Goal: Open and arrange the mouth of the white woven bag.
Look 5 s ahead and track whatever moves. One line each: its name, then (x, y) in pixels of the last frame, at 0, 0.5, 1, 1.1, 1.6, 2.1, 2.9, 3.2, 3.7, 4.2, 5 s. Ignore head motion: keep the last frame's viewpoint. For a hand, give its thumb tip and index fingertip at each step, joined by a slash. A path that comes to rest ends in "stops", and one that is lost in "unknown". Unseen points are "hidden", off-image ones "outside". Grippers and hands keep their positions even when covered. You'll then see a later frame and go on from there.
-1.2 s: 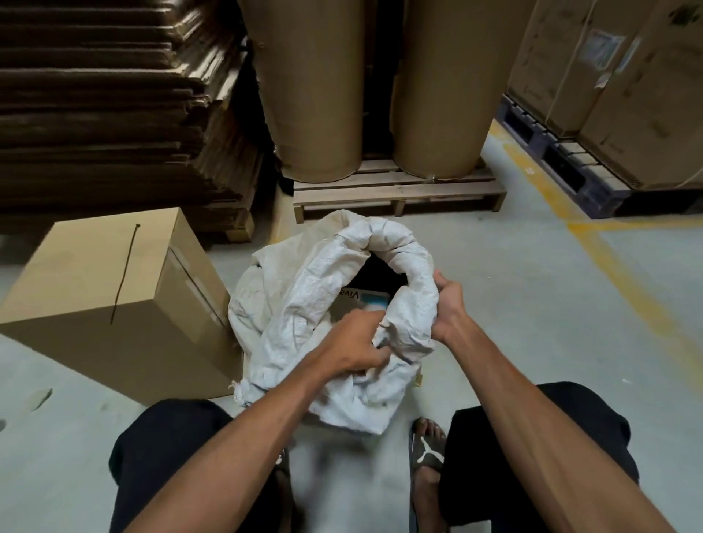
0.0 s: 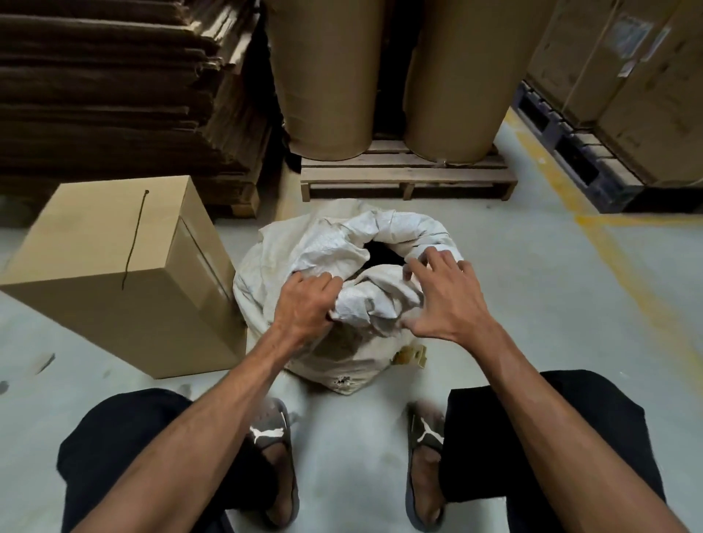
white woven bag: (346, 295) (364, 284) (355, 287) (351, 285) (348, 283) (326, 284) (315, 292) (313, 291) (331, 295) (342, 279) (350, 274)
left hand: (326, 304)/(329, 297) (323, 299)/(334, 271) (294, 280)/(296, 279) (275, 274)/(291, 260) (314, 247)/(259, 258) (291, 269)/(292, 254) (293, 291)/(270, 233) (280, 258)/(279, 249) (260, 254)/(266, 254) (323, 252)/(341, 202) (231, 227)/(238, 204)
right hand: (402, 319)/(412, 280) (386, 315)/(374, 303) (373, 321)/(364, 312) (353, 343)/(360, 312) (349, 335)/(345, 312) (334, 283)/(327, 251) (292, 241)/(295, 240) (309, 252)/(293, 249) (366, 244)/(352, 197) (411, 214)/(390, 182) (476, 235)/(446, 208)

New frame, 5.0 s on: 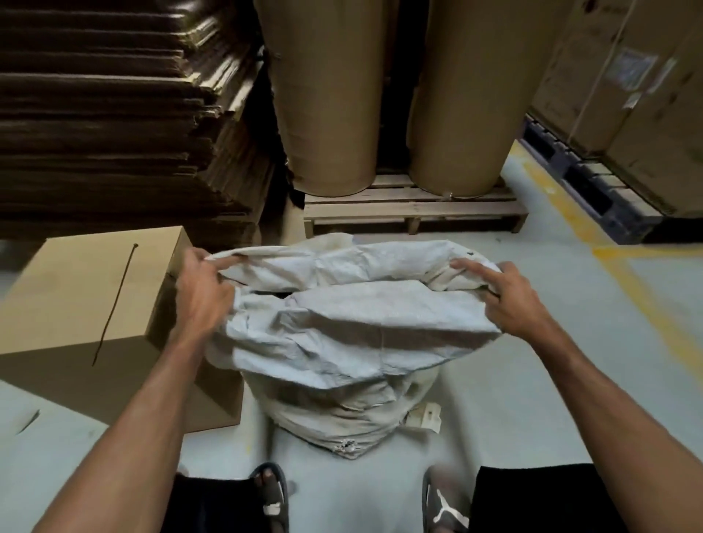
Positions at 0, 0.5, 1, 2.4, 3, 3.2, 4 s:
white woven bag: (351, 335) (364, 334) (365, 338) (358, 312) (353, 308) (351, 306) (355, 311)
left hand: (221, 285)/(230, 258) (258, 275)/(256, 242) (351, 315)/(355, 303) (312, 307)/(293, 261) (312, 291)/(299, 254) (340, 293)/(321, 249) (336, 288)/(326, 246)
right hand: (491, 290)/(457, 260) (351, 367)/(354, 308) (375, 339)/(349, 329) (403, 292)/(404, 266) (373, 281)/(385, 257) (356, 317)/(367, 261) (360, 296)/(371, 249)

